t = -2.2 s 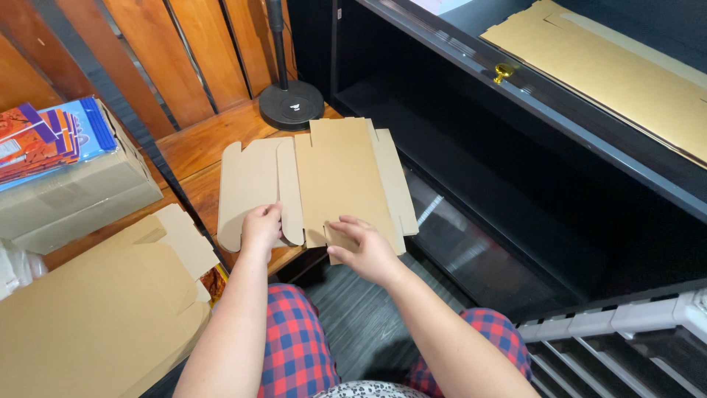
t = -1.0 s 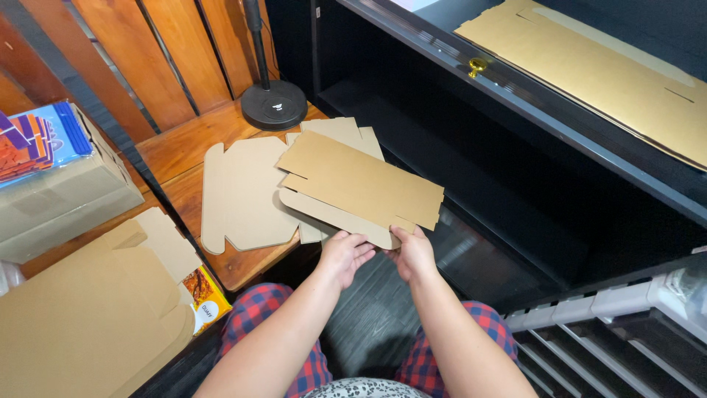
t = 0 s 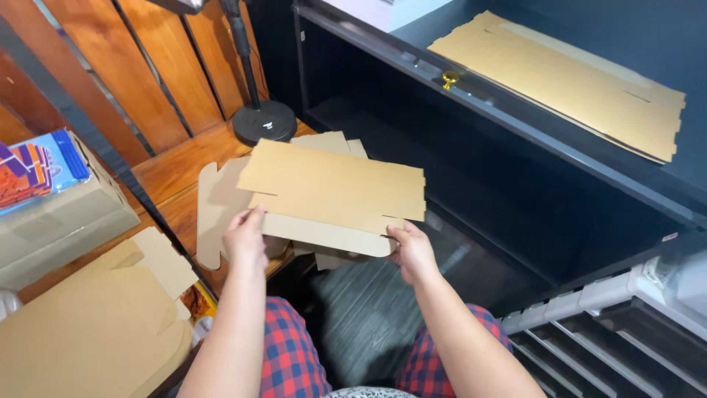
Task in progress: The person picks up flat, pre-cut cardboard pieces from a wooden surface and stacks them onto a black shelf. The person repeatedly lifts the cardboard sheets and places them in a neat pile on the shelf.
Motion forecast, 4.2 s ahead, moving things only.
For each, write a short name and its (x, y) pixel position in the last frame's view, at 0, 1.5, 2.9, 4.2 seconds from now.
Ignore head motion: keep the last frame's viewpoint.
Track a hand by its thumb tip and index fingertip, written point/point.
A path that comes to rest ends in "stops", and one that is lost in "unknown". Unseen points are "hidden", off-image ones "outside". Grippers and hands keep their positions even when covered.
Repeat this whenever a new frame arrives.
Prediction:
brown die-cut cardboard sheet: (331, 196) (568, 56) (561, 70) (556, 69)
left hand: (261, 205)/(256, 208) (495, 37)/(496, 26) (502, 51)/(492, 33) (481, 53)/(484, 34)
right hand: (387, 225)/(387, 220) (698, 104)/outside (651, 112)/(650, 106) (648, 113)/(649, 101)

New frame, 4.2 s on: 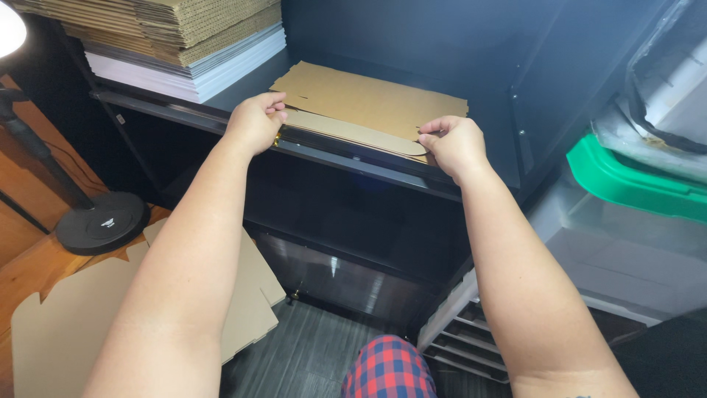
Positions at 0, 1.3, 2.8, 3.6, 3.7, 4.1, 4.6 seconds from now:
brown die-cut cardboard sheet: (122, 298) (122, 298) (122, 298) (142, 311) stops
left hand: (283, 117)/(282, 99) (251, 140)/(247, 137) (119, 376)/(101, 370) (120, 373)/(96, 363) stops
right hand: (426, 140)/(424, 131) (435, 131)/(438, 123) (412, 287)/(444, 305) (267, 293)/(278, 281) (265, 295)/(276, 283) (264, 296)/(274, 281) (261, 287)/(275, 272)

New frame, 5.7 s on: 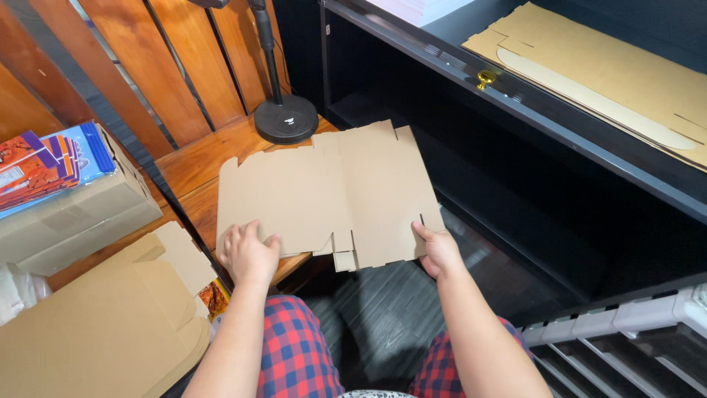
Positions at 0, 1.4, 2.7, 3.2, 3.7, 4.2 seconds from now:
brown die-cut cardboard sheet: (331, 199) (333, 196) (344, 154) (320, 164) (325, 176) (321, 179)
left hand: (277, 235)/(257, 223) (295, 238)/(290, 223) (294, 198)/(300, 188) (276, 169)/(274, 170) (277, 207)/(272, 202) (273, 212)/(266, 209)
right hand: (411, 217)/(417, 215) (372, 223)/(373, 199) (391, 195)/(390, 178) (396, 204)/(378, 203) (429, 207)/(424, 198) (392, 218)/(404, 206)

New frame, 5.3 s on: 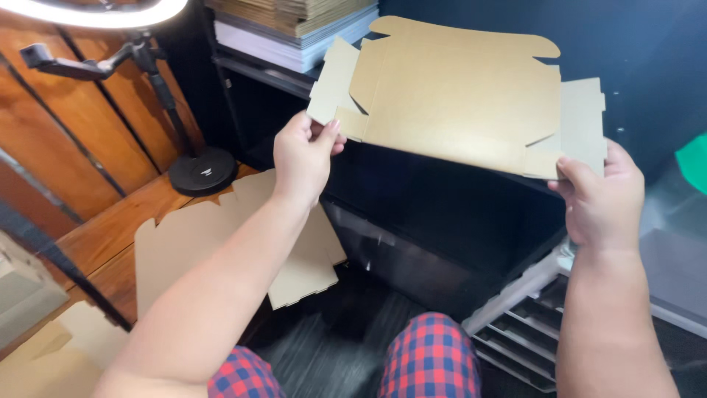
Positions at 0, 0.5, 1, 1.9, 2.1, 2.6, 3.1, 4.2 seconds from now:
brown die-cut cardboard sheet: (455, 99) (464, 69) (455, 84) (452, 89) (453, 90) (452, 90) (452, 90) (453, 99)
left hand: (333, 121)/(335, 120) (365, 64)/(357, 53) (366, 73)/(353, 64) (367, 81)/(351, 74) (368, 81)/(350, 74) (366, 80)/(349, 75) (368, 81)/(349, 75) (232, 244)/(223, 237)
right hand: (560, 158)/(573, 134) (545, 120)/(550, 110) (535, 119)/(537, 112) (535, 128)/(539, 119) (531, 129)/(538, 122) (529, 131)/(536, 123) (528, 131)/(536, 125) (584, 120)/(591, 112)

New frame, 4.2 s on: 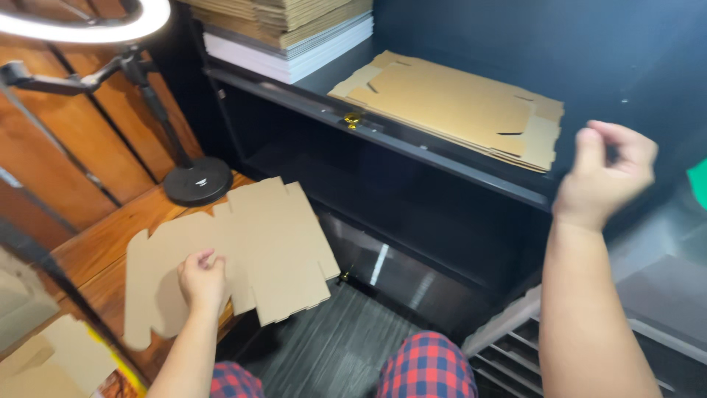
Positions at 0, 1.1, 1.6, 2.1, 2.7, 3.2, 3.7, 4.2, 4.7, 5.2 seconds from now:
brown die-cut cardboard sheet: (232, 254) (216, 259) (217, 261) (222, 257) (214, 256) (192, 256) (188, 264) (232, 264) (263, 253) (264, 251)
left hand: (221, 258)/(213, 250) (212, 296)/(195, 283) (212, 296)/(195, 284) (212, 296)/(196, 283) (187, 252)/(194, 255) (143, 254)/(167, 260) (149, 290)/(144, 276) (194, 291)/(203, 292) (235, 288)/(236, 284) (211, 256)/(190, 252)
right hand: (588, 136)/(595, 128) (329, 262)/(335, 256) (330, 263)/(333, 255) (330, 241)/(327, 239) (277, 241)/(262, 233) (233, 294)/(228, 282) (251, 297)/(262, 281) (306, 274)/(313, 256) (348, 256)/(364, 246) (308, 302)/(316, 296)

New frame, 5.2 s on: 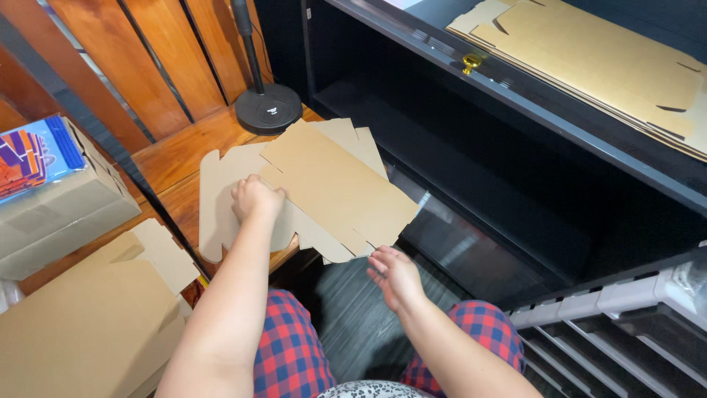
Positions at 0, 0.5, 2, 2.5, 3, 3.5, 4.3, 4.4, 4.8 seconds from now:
brown die-cut cardboard sheet: (331, 193) (333, 193) (355, 178) (345, 184) (340, 183) (303, 103) (668, 6) (658, 3) (634, 27)
left hand: (281, 189)/(260, 182) (281, 189)/(254, 186) (301, 206)/(285, 205) (293, 203)/(281, 199) (282, 205)/(274, 190) (226, 171)/(191, 136) (543, 55)/outside (542, 55)/outside (531, 45)/outside
right hand: (376, 253)/(381, 248) (363, 253)/(367, 248) (398, 212)/(404, 204) (406, 209)/(410, 209) (406, 207)/(406, 195) (437, 158)/(436, 141) outside outside outside

